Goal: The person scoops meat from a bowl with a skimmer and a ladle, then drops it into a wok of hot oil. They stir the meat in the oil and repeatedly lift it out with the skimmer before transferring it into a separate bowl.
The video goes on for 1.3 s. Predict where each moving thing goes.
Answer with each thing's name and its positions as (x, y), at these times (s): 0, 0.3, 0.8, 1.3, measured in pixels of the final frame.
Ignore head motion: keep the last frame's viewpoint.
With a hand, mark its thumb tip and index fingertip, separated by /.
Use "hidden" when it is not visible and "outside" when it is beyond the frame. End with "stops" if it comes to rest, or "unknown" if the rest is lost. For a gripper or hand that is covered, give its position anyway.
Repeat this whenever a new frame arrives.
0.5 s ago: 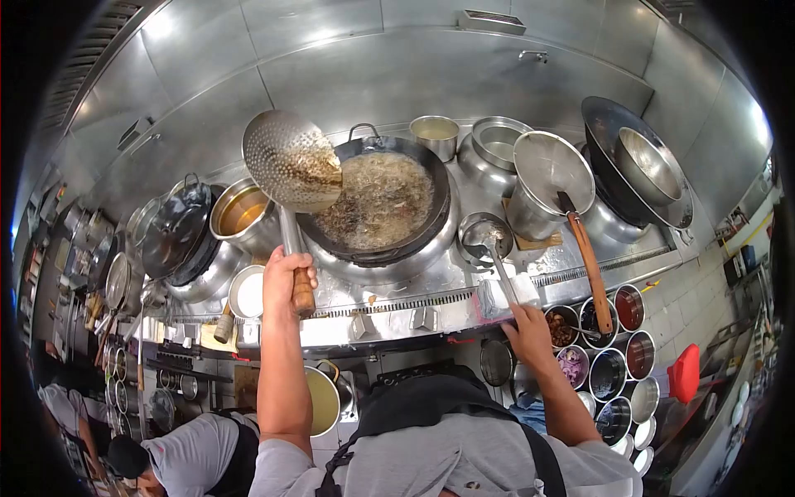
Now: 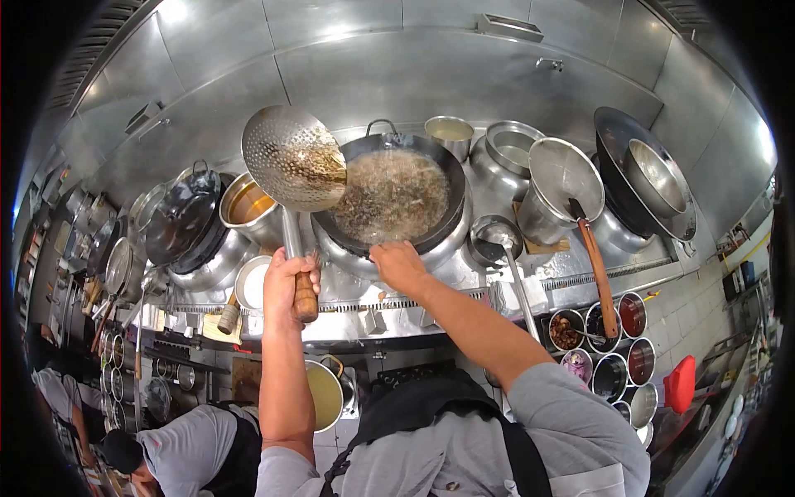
perforated metal skimmer with wooden handle: (293, 178) (294, 183) (311, 174) (497, 189)
long-handled steel ladle: (508, 256) (508, 256) (513, 266) (569, 199)
left hand: (308, 262)/(297, 250) (308, 261)/(298, 250) (313, 262)/(317, 243) (479, 277)/(472, 258)
right hand: (375, 261)/(378, 260) (373, 260)/(375, 259) (524, 344)/(533, 313) (564, 343)/(570, 314)

